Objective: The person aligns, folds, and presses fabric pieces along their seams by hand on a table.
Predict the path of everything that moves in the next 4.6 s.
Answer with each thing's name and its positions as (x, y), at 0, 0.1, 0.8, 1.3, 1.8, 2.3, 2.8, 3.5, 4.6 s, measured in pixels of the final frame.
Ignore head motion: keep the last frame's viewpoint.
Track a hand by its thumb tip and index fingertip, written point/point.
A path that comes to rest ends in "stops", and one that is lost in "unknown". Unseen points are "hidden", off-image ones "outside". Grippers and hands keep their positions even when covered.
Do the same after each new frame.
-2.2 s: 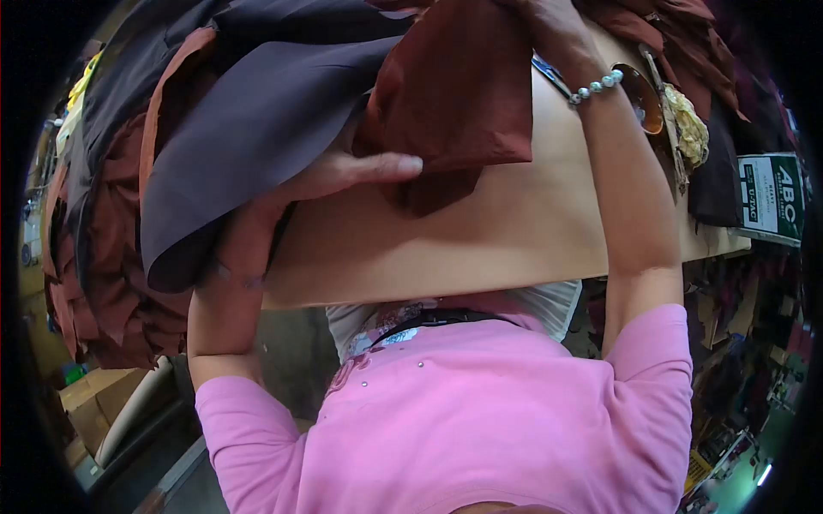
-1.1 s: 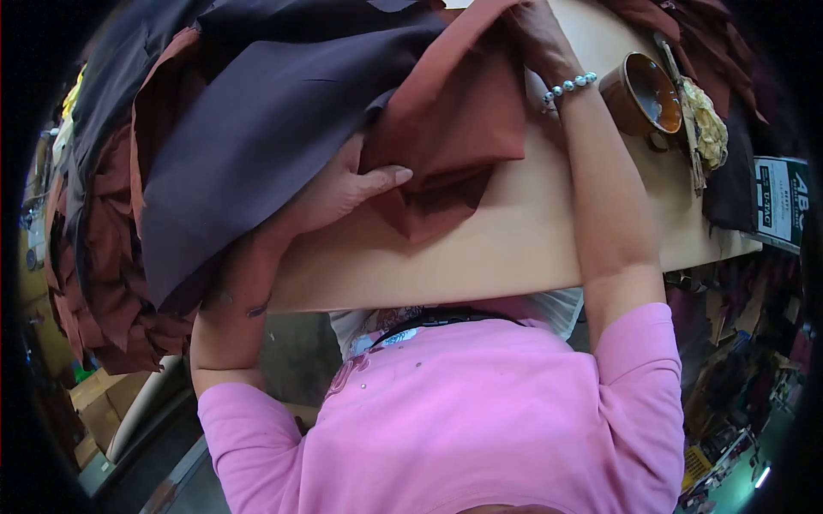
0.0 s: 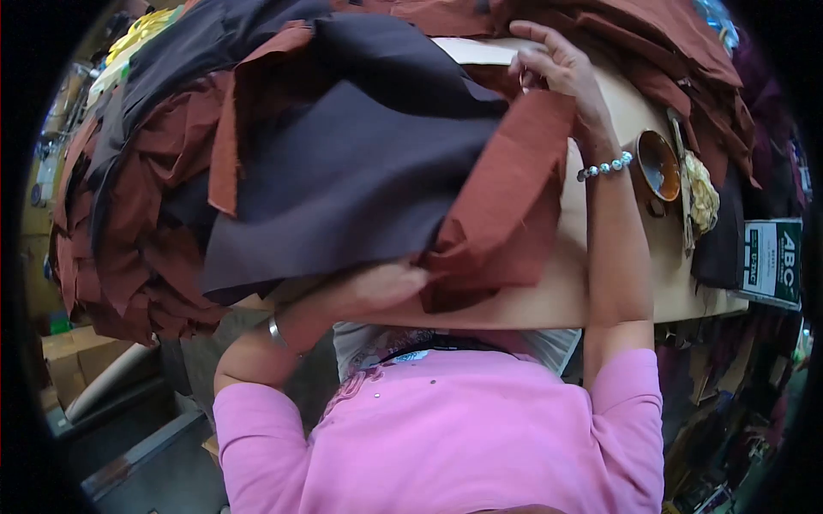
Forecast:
rust-brown and dark navy sewn fabric piece: (431, 173) (424, 185) (400, 107) (468, 187) (448, 180) (468, 174) (465, 167) (474, 173) (476, 182)
left hand: (441, 267)/(436, 234) (443, 288)/(445, 264) (123, 94)/(122, 83) (401, 188)/(423, 171) (444, 94)/(427, 80) (437, 99)/(442, 83) (422, 149)/(434, 139) (449, 142)/(456, 135) (445, 144)/(459, 144)
right hand: (515, 48)/(505, 22) (468, 21)/outside (606, 46)/outside (550, 156)/(553, 113) (519, 177)/(516, 125) (526, 175)/(532, 116) (533, 143)/(515, 106) stops

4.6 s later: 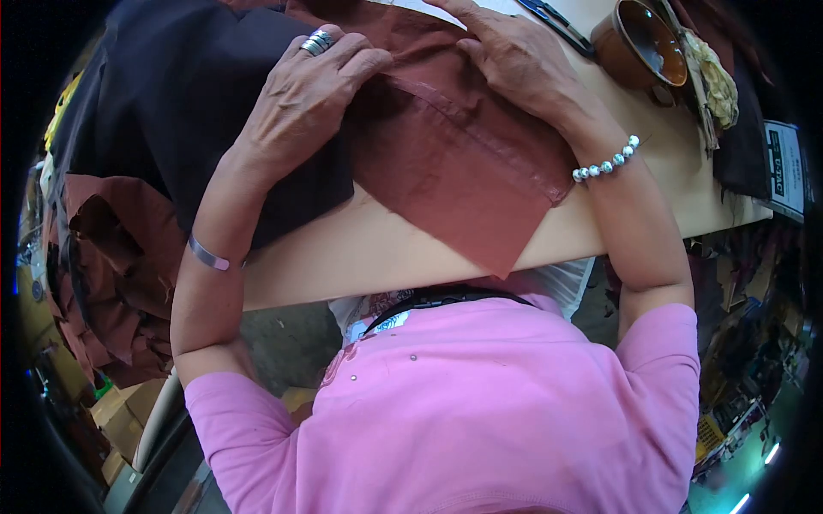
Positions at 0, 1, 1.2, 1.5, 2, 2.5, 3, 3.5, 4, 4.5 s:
rust-brown and dark navy sewn fabric piece: (405, 103) (413, 112) (411, 114) (411, 112) (414, 117) (416, 120) (422, 123) (431, 113) (446, 136) (445, 152)
left hand: (349, 72)/(368, 64) (372, 86)/(375, 78) (377, 92)/(380, 81) (372, 96)/(383, 87) (397, 91)/(405, 81) (408, 99)/(417, 87) (406, 103)/(419, 99) (396, 102)/(450, 86) (423, 120)/(432, 108) (430, 134)/(448, 133)
right hand: (470, 36)/outside (466, 33)/outside (468, 33)/outside (456, 30)/outside (466, 28)/outside (457, 36)/outside (463, 32)/(413, 2) (452, 33)/(416, 5) (468, 45)/(428, 11) (455, 50)/(413, 15)

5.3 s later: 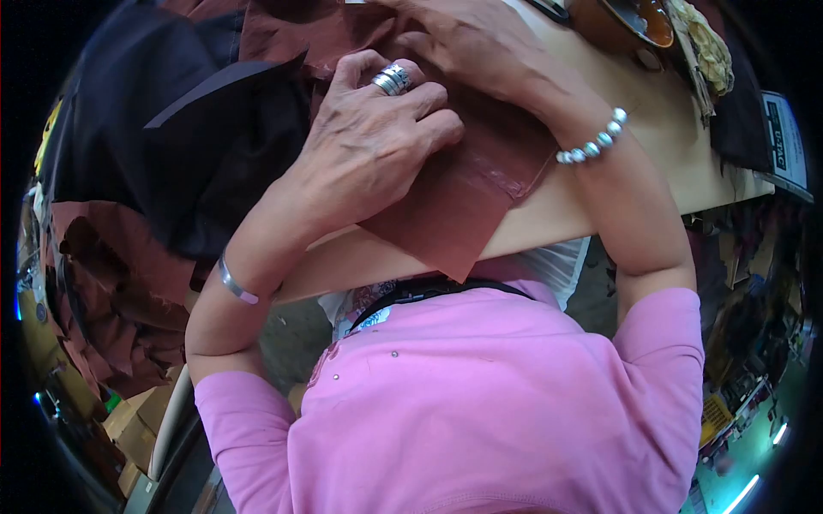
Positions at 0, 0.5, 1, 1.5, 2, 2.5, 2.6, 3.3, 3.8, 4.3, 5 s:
rust-brown and dark navy sewn fabric piece: (469, 141) (472, 143) (492, 139) (488, 136) (411, 107) (354, 62) (352, 63) (359, 84) (353, 75) (357, 75) (351, 66)
left hand: (429, 135)/(446, 134) (429, 149)/(446, 139) (448, 161)/(464, 152) (440, 174)/(484, 174) (416, 155)/(405, 64) (429, 135)/(469, 109) (427, 135)/(468, 113) (433, 168)/(479, 145) (418, 149)/(467, 116) (416, 151)/(458, 118) (396, 138)/(439, 93)
right hand: (414, 31)/outside (415, 40)/outside (414, 35)/outside (411, 39)/(360, 4) (419, 7)/outside (480, 53)/outside (483, 53)/outside (498, 69)/(460, 13) (499, 62)/outside (493, 47)/outside (467, 24)/outside

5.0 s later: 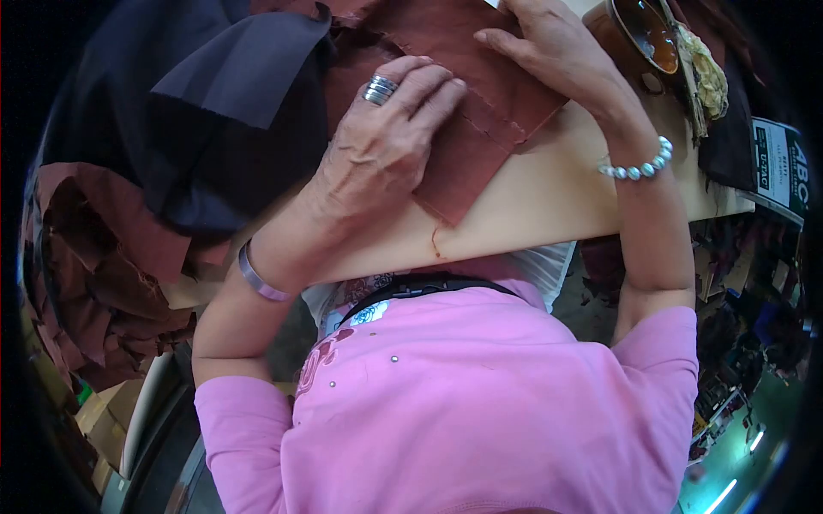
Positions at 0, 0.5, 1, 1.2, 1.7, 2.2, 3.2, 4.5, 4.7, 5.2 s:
rust-brown and dark navy sewn fabric piece: (379, 51) (378, 60) (434, 94) (445, 100) (442, 105) (450, 111) (425, 94) (414, 100) (414, 106) (415, 96)
left hand: (413, 129)/(463, 90) (436, 148)/(489, 125) (402, 101)/(426, 69) (402, 110)/(445, 81) (394, 107)/(443, 70) (399, 116)/(449, 90) (394, 113)/(461, 101) (363, 93)/(420, 59) (369, 98)/(424, 72) (397, 131)/(401, 85)
right hand: (497, 30)/outside (483, 25)/outside (471, 16)/outside (472, 18)/outside (479, 26)/outside (482, 22)/outside (473, 17)/outside (451, 4)/outside (453, 10)/outside (442, 7)/outside

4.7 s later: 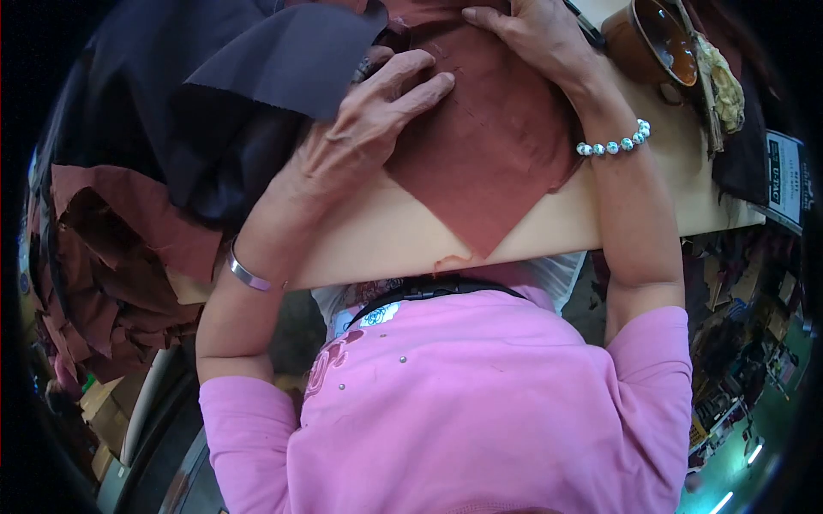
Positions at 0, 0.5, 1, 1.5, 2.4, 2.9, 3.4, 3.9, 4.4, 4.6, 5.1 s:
rust-brown and dark navy sewn fabric piece: (431, 109) (432, 100) (435, 101) (414, 89) (425, 85) (426, 78) (428, 74) (436, 80) (439, 89) stops
left hand: (385, 100)/(442, 75) (413, 135)/(418, 88) (402, 124)/(403, 112) (339, 134)/(345, 97) (389, 89)/(404, 74) (371, 96)/(381, 66) (355, 96)/(365, 63) (374, 79)/(395, 63) (412, 74)/(422, 61) (420, 70)/(423, 56) (402, 73)/(431, 61)
right hand: (472, 12)/outside (461, 9)/outside (477, 20)/outside (473, 6)/outside outside (475, 3)/outside outside (479, 5)/outside (478, 16)/outside (481, 16)/outside (488, 14)/outside

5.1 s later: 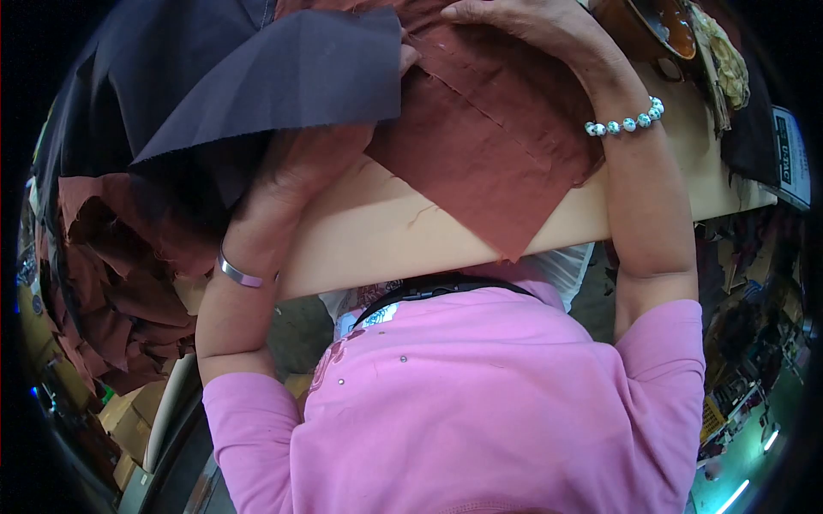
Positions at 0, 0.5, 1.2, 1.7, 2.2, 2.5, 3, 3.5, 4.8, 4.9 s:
rust-brown and dark navy sewn fabric piece: (418, 84) (420, 83) (422, 92) (426, 106) (421, 79) (420, 81) (424, 104) (394, 65) (356, 72) (357, 72)
left hand: (377, 73)/(406, 57) (396, 78)/(421, 56) (392, 80)/(413, 70) (368, 90)/(423, 75) (363, 85)/(402, 58) (386, 62)/(411, 36) (375, 86)/(434, 71) (335, 24)/(331, 3) (307, 38)/(310, 15) (301, 26)/(309, 8)
right hand: outside (470, 6)/outside (465, 4)/outside (468, 2)/outside outside outside outside outside (429, 75)/(375, 59) (428, 76)/(376, 59)

